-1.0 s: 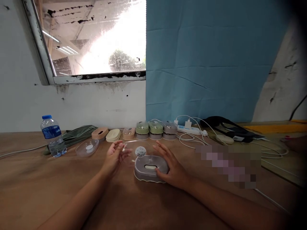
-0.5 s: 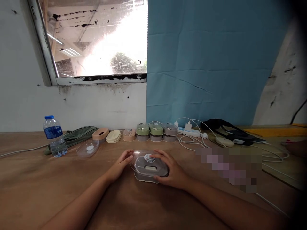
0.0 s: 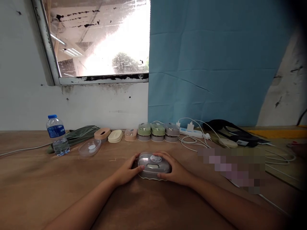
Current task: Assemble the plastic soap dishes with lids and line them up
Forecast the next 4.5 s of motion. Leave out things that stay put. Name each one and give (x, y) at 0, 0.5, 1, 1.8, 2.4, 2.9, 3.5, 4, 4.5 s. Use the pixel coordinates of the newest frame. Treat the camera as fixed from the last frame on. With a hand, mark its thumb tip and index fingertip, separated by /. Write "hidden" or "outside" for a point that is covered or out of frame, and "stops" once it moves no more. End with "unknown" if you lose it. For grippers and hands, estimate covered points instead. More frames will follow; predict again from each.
grey soap dish with cream base: (154, 169) (148, 170) (128, 158) (131, 129) stops
clear lid with sticker: (154, 162) (148, 163) (129, 154) (131, 136) (133, 127) stops
cream soap dish base: (115, 135) (115, 135) (115, 135) (115, 135) (115, 135) (115, 135) (113, 136) (122, 170) (151, 175)
left hand: (143, 166)/(141, 153) (135, 159)/(136, 152) (106, 143)/(107, 144) (104, 146)/(105, 146) (104, 146)/(104, 147) (98, 146)/(98, 146) (98, 146)/(97, 147) (98, 136)/(95, 135) (109, 134)/(107, 134)
right hand: (158, 176)/(153, 155) (160, 188)/(150, 157) (128, 173)/(123, 153) (124, 131)/(125, 127) (121, 137)/(120, 133) (119, 142)/(119, 139) (109, 141)/(110, 137) (141, 171)/(133, 170) (169, 171)/(161, 173)

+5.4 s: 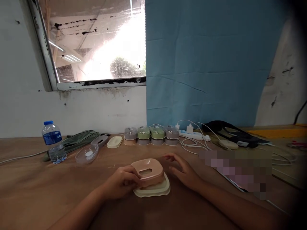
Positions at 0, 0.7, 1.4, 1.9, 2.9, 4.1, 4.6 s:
cream soap dish base: (154, 188) (150, 196) (150, 196) (150, 194) hidden hidden hidden
pink slotted soap dish: (147, 172) (151, 181) (151, 181) stops
clear lid with sticker: (87, 154) (87, 154) (95, 154) (147, 167) (152, 174) (152, 173) (153, 172)
cream soap dish base: (115, 142) (115, 142) (115, 142) (115, 142) (115, 142) (115, 142) (113, 148)
left hand: (139, 185)/(145, 189) (130, 175)/(136, 170) (95, 149)/(94, 149) (131, 157)/(134, 159) (99, 160)/(99, 154) (119, 154)/(119, 146) (118, 153)/(119, 151)
right hand: (172, 168)/(164, 157) (175, 196)/(156, 183) (172, 193)/(157, 184) (166, 185)/(158, 164) (166, 191)/(157, 167) (168, 193)/(158, 169) (169, 194)/(160, 170)

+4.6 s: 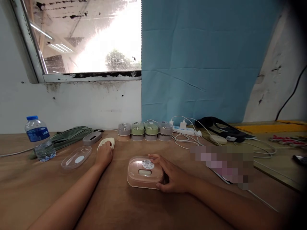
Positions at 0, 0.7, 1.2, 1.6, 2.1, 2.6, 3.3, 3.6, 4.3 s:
pink slotted soap dish: (145, 175) (144, 172) (113, 151) (106, 140) (110, 137) stops
clear lid with sticker: (145, 167) (145, 165) (112, 146) (106, 136) (110, 133) stops
cream soap dish base: (106, 144) (93, 161) (87, 164) (84, 165) (86, 164) (128, 163) (139, 171) stops
clear lid with sticker: (77, 158) (77, 158) (77, 158) (77, 158) (77, 158) (77, 158) (84, 152) stops
left hand: (111, 149)/(112, 146) (106, 164)/(103, 163) (102, 168)/(100, 166) (101, 168)/(100, 167) (102, 168)/(102, 166) (127, 170)/(127, 168) (86, 158)/(85, 158) (86, 160)/(87, 160) (91, 154)/(87, 154)
right hand: (159, 188)/(152, 166) (159, 185)/(150, 171) (118, 158)/(111, 151) (106, 146)/(100, 141) (106, 147)/(104, 145) (142, 171)/(138, 167) (156, 180)/(150, 177) stops

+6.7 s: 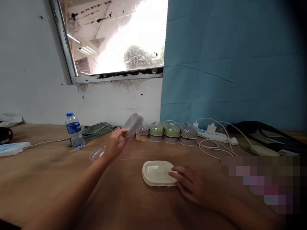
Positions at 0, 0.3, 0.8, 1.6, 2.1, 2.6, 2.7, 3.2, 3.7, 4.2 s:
cream soap dish base: (160, 173) (158, 179) (161, 183) (158, 184) (158, 184) (158, 185) (158, 184) hidden hidden hidden
grey slotted soap dish: (132, 125) (157, 159) (159, 169) (158, 172) stops
clear lid with sticker: (98, 153) (98, 153) (98, 153) (96, 155) (109, 151) (129, 151) (134, 150) (156, 164) (157, 161) (157, 165)
left hand: (128, 137)/(128, 132) (147, 172)/(153, 167) (149, 178)/(156, 174) (115, 155)/(113, 146) (110, 157)/(108, 156) (123, 142)/(123, 146) (126, 141)/(127, 145) (151, 156)/(152, 152) (152, 162)/(153, 152) (149, 159)/(149, 152)
right hand: (181, 184)/(169, 177) (180, 182)/(169, 175) (181, 184)/(169, 170) (181, 186)/(169, 175) (183, 186)/(169, 174) (183, 186)/(169, 174) (183, 186)/(169, 174) (180, 182)/(167, 162) (179, 183)/(164, 167) (180, 182)/(164, 168)

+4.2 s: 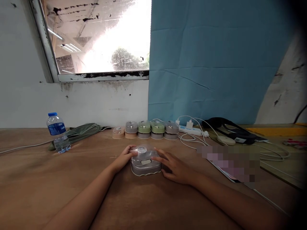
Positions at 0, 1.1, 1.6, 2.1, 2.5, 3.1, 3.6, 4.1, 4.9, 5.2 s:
grey slotted soap dish: (146, 164) (146, 165) (146, 165) (146, 165) (145, 162) (134, 154) (121, 151) (105, 132) (120, 126) (119, 129)
clear lid with sticker: (145, 155) (146, 156) (146, 157) (146, 156) (145, 154) (134, 148) (121, 145) (105, 128) (120, 123) (119, 125)
left hand: (138, 152)/(138, 147) (139, 155)/(141, 148) (140, 155)/(141, 148) (140, 155)/(140, 149) (143, 166)/(146, 153) (132, 161)/(134, 149) (117, 158)/(117, 145) (110, 135)/(101, 130) (124, 128)/(115, 122) (124, 134)/(119, 128)

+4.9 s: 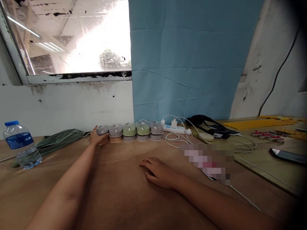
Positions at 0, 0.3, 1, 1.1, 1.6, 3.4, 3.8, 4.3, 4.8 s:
grey slotted soap dish: (102, 131) (101, 134) (101, 134) (101, 134) (101, 134) (99, 138) (128, 174) (128, 178) (126, 179)
clear lid with sticker: (102, 128) (101, 129) (101, 129) (101, 129) (101, 129) (98, 134) (126, 164) (127, 169) (125, 169)
left hand: (107, 133)/(97, 126) (105, 140)/(100, 134) (123, 172)/(118, 177) (122, 172)/(118, 176) (121, 173)/(118, 177) (100, 142)/(93, 140) (112, 187)/(117, 163) (116, 192)/(117, 163) (114, 187)/(116, 162)
right hand: (147, 174)/(139, 166) (147, 174)/(139, 166) (149, 170)/(151, 173) (150, 169)/(154, 173) (150, 169)/(160, 173) (153, 170)/(162, 173) (152, 170)/(161, 172) stops

